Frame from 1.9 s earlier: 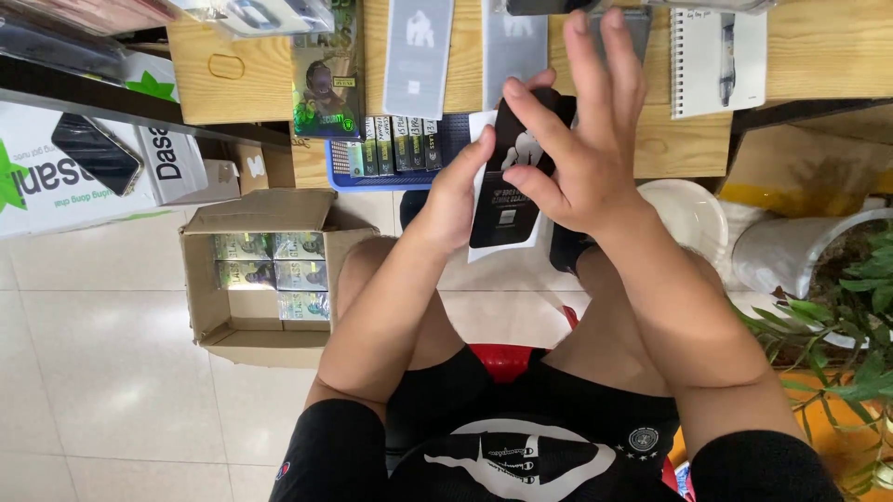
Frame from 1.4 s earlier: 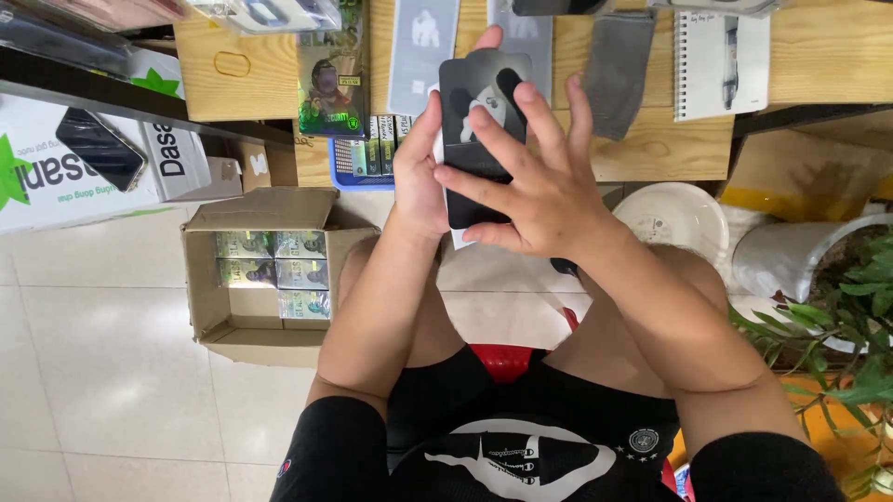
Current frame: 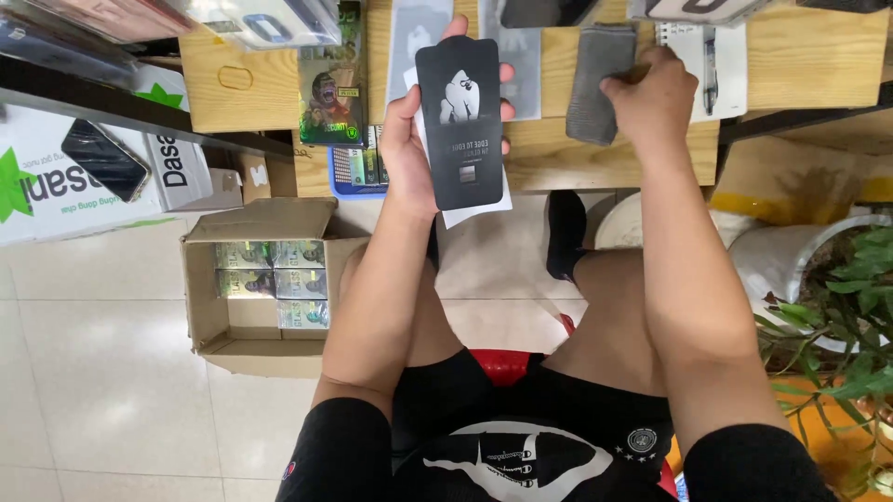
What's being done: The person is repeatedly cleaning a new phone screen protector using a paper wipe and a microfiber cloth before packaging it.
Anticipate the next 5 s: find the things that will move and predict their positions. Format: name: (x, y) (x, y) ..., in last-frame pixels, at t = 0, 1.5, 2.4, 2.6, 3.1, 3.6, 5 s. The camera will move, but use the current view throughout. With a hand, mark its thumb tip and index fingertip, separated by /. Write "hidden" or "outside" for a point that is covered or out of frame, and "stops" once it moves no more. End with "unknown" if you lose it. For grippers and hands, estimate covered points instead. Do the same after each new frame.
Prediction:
black glass screen protector with gorilla logo: (462, 123) (479, 154) (501, 145) (498, 144) (502, 143) (490, 144) (511, 157)
white paper wipe: (462, 145) (477, 182) (485, 173) (483, 170) (485, 175) (478, 168) (505, 176)
gray microfiber cloth: (600, 84) (497, 135) (517, 144) (514, 145) (511, 159) (534, 148) (552, 111)
left hand: (419, 89)/(462, 29) (442, 91)/(496, 80) (469, 97)/(511, 73) (470, 99)/(504, 72) (472, 104)/(503, 78) (449, 96)/(494, 68) (491, 109)/(521, 70)
right hand: (609, 77)/(633, 63) (482, 169)/(461, 154) (493, 144)/(532, 120) (489, 143)/(526, 129) (486, 148)/(515, 133) (510, 130)/(528, 102) (532, 93)/(571, 103)

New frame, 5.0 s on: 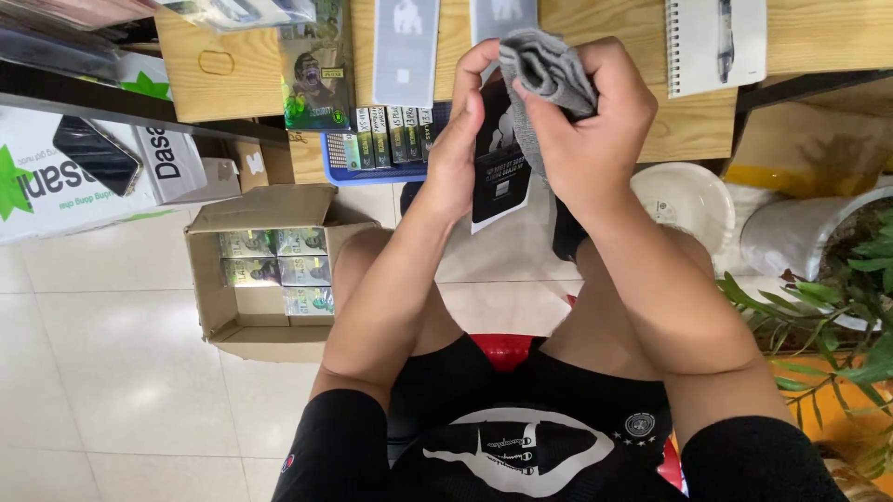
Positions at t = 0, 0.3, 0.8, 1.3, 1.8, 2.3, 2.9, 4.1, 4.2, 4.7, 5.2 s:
black glass screen protector with gorilla logo: (501, 146) (503, 148) (497, 143) (508, 152) (489, 162) (435, 124) (478, 138) (502, 153) (497, 150) (492, 157) (478, 158)
white paper wipe: (495, 167) (498, 167) (497, 161) (504, 170) (489, 185) (483, 175) (475, 161) (502, 164) (498, 164) (492, 174) (479, 182)
gray microfiber cloth: (544, 95) (547, 98) (579, 83) (587, 81) (504, 91) (454, 177) (556, 108) (562, 103) (568, 103) (653, 70) (499, 87)
left hand: (475, 97)/(510, 50) (480, 103)/(508, 45) (457, 84)/(497, 41) (473, 93)/(523, 54) (454, 96)/(465, 25) (365, 66)/outside (434, 85)/(474, 17) (472, 110)/(487, 33) (464, 103)/(492, 31) (440, 101)/(501, 41) (437, 83)/(461, 22)
right hand: (523, 75)/(565, 85) (528, 79)/(566, 92) (563, 52)/(592, 45) (581, 59)/(612, 56) (485, 138)/(454, 101) (437, 219)/(417, 202) (575, 84)/(578, 54) (541, 70)/(581, 60) (551, 66)/(592, 55) (668, 38)/(706, 8) (474, 137)/(443, 118)

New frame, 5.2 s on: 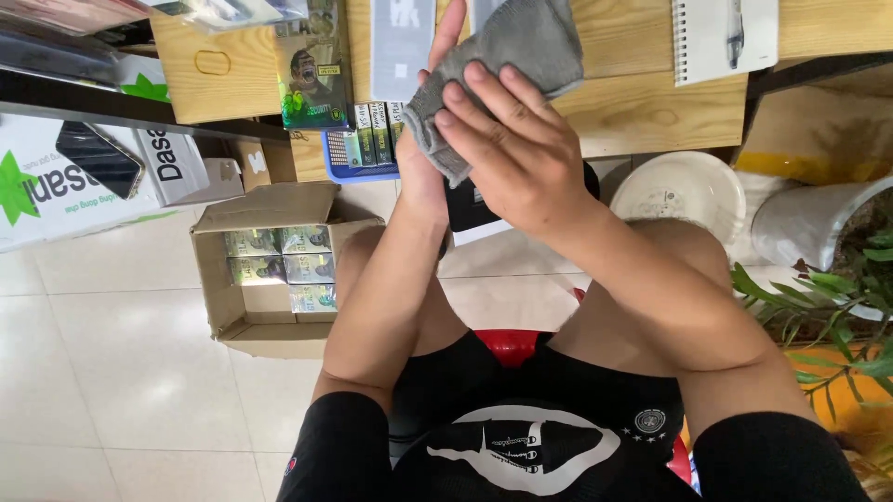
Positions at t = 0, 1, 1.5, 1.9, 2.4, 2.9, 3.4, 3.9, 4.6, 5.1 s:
black glass screen protector with gorilla logo: (477, 153) (401, 101) (422, 103) (435, 107) (472, 107) (495, 85) (507, 90) (513, 102) (469, 100) (439, 100)
white paper wipe: (479, 179) (420, 133) (435, 136) (446, 135) (465, 132) (481, 97) (469, 97) (478, 79) (456, 77) (445, 98)
gray microfiber cloth: (495, 81) (457, 220) (585, 74) (582, 43) (575, 31) stops
left hand: (433, 77)/(456, 12) (317, 42)/(367, 13) (340, 41)/(426, 7) (360, 45)/outside (448, 50)/outside (472, 53)/outside (452, 68)/(458, 56) (428, 42)/(471, 62) (391, 60)/outside (356, 57)/outside
right hand: (471, 133)/(439, 114) (484, 214)/(465, 203) (619, 8)/(613, 5) (594, 16)/outside (525, 47)/outside (478, 120)/(520, 17) (518, 85)/(546, 7) (563, 84)/(494, 88) (528, 84)/(456, 101) (548, 77)/(547, 82)

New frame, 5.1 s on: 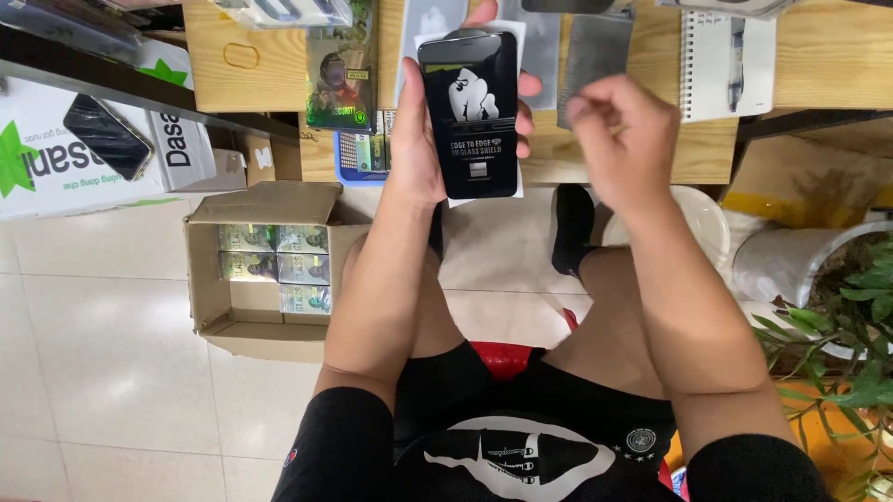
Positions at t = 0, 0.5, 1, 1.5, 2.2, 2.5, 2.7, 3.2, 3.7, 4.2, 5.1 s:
black glass screen protector with gorilla logo: (473, 113) (488, 116) (487, 109) (485, 107) (496, 116) (529, 147) (516, 143) (467, 109) (481, 115) (513, 156) (464, 112)
white paper wipe: (479, 112) (491, 117) (490, 113) (490, 110) (493, 120) (523, 149) (514, 147) (470, 109) (484, 127) (510, 169) (468, 128)
gray microfiber cloth: (596, 67) (590, 76) (587, 75) (586, 76) (581, 113) (585, 68) (528, 108) (475, 187) (604, 90) (532, 113) (487, 268)
left hand: (404, 65)/(487, 13) (427, 64)/(513, 18) (433, 57)/(507, 22) (424, 54)/(503, 17) (454, 55)/(521, 33) (513, 88)/(568, 84) (498, 89)/(551, 76) (411, 53)/(477, 14) (431, 52)/(495, 16) (505, 92)/(527, 37) (408, 55)/(454, 14)
right hand: (572, 103)/(571, 108) (594, 90)/(615, 94) (613, 68)/(613, 64) (589, 91)/(612, 99) (587, 112)/(600, 99) (583, 99)/(613, 78) (529, 133)/(505, 113) (467, 210)/(445, 199) (598, 118)/(600, 105) (523, 140)/(495, 119) (510, 241)/(482, 232)

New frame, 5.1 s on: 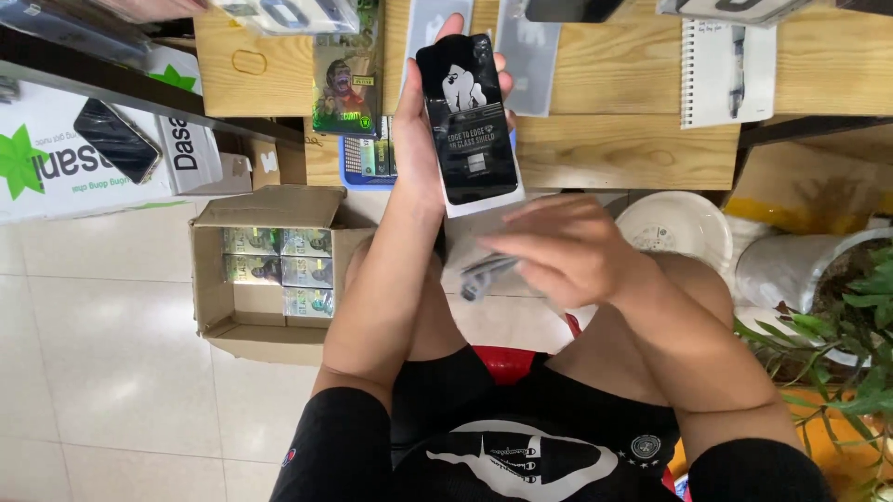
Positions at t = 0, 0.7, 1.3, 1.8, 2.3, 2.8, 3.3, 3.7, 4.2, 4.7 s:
black glass screen protector with gorilla logo: (467, 119) (493, 129) (490, 130) (512, 188) (529, 156) (523, 177) (527, 160) (521, 164) (486, 126) (467, 118)
white paper wipe: (472, 134) (508, 174) (505, 177) (511, 160) (521, 174) (523, 187) (522, 176) (518, 180) (488, 152) (464, 130)
gray microfiber cloth: (491, 272) (630, 89) (618, 88) (609, 84) (644, 65) (637, 73) (638, 70) (528, 118) (489, 166) (468, 227)
left hand: (413, 63)/(458, 23) (445, 82)/(485, 84) (433, 72)/(485, 70) (457, 165)/(559, 86) (493, 94)/(563, 79) (474, 109)/(557, 102) (489, 96)/(561, 83) (491, 107)/(541, 86) (430, 75)/(486, 39) (409, 66)/(460, 27)
right hand: (513, 245)/(485, 236) (660, 80)/(674, 99) (645, 75)/(655, 88) (635, 74)/(632, 80) (662, 66)/(669, 58) (667, 65)/(672, 58) (633, 105)/(648, 91) (521, 151)/(504, 142) (480, 193)/(468, 194) (492, 228)/(485, 211)

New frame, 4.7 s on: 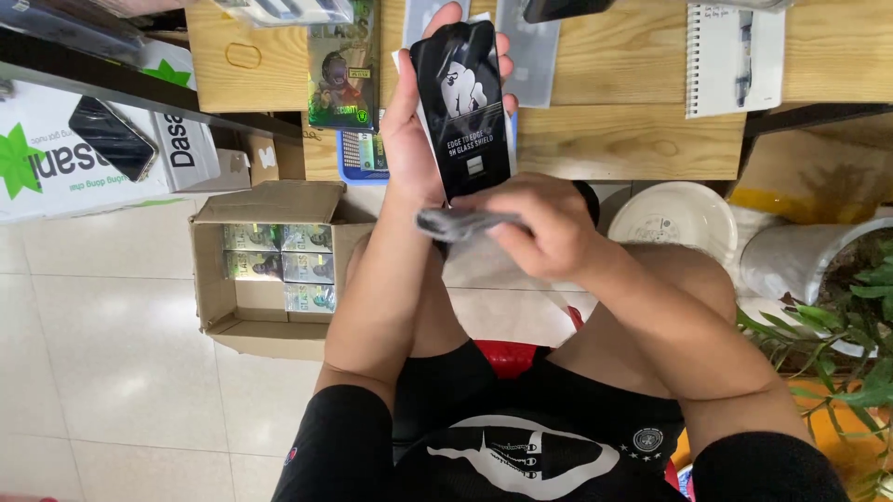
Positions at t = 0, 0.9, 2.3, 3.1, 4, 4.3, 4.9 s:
black glass screen protector with gorilla logo: (465, 110) (519, 149) (503, 117) (530, 143) (478, 121) (455, 104) (467, 108)
white paper wipe: (462, 123) (497, 148) (486, 154) (514, 162) (474, 149) (443, 133) (453, 127)
gray microfiber cloth: (467, 222) (550, 118) (511, 148) (589, 95) (497, 107) (485, 145) (550, 137)
left hand: (404, 57)/(457, 15) (507, 107)/(532, 36) (459, 77)/(494, 32) (491, 104)/(534, 60) (420, 75)/(473, 41) (395, 66)/(446, 27) (414, 60)/(452, 17)
right hand: (492, 223)/(485, 206) (521, 114)/(557, 77) (487, 150)/(528, 138) (567, 66)/(608, 64) (482, 156)/(464, 128) (468, 192)/(457, 165) (562, 135)/(571, 150)

